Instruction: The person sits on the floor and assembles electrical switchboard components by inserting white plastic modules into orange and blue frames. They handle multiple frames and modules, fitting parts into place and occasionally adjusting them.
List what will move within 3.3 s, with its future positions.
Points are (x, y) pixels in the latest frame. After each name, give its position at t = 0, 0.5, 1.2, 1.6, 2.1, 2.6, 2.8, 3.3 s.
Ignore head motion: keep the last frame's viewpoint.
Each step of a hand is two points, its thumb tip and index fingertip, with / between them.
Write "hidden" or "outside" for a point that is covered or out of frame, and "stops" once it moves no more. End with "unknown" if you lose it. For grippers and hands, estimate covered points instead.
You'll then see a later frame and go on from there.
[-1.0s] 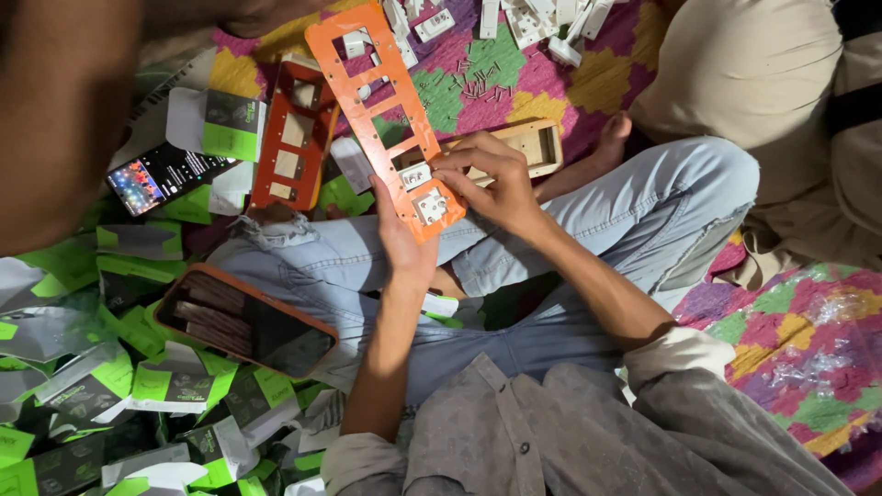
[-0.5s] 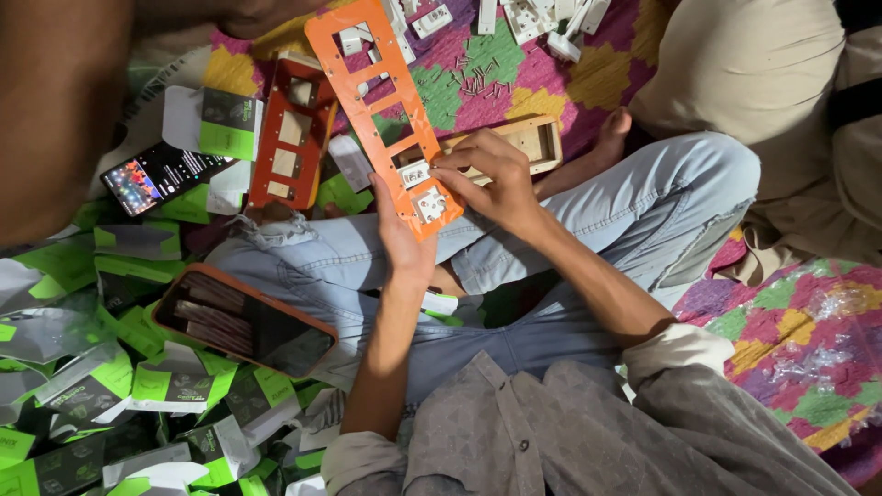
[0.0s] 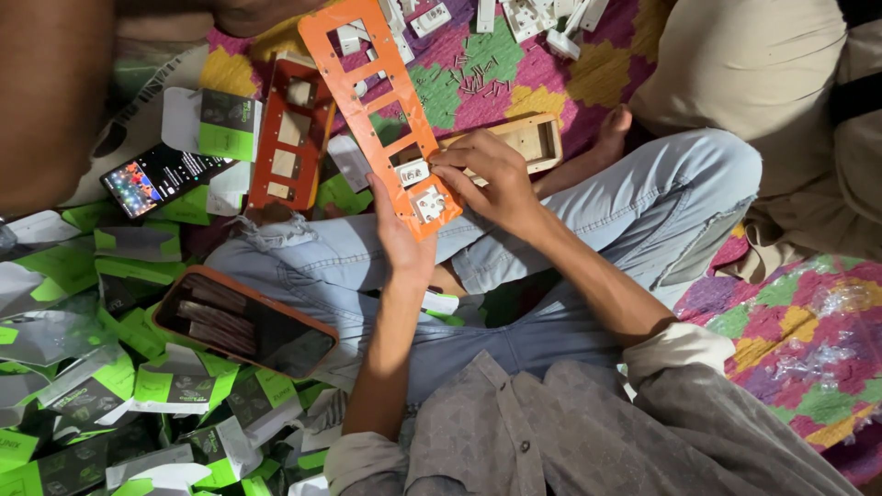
orange switchboard frame with white modules: (380, 116) (384, 116) (393, 115) (362, 117) stops
right hand: (440, 173)/(439, 158) (444, 177)/(439, 160) (432, 177)/(445, 165) (433, 200)/(430, 169) stops

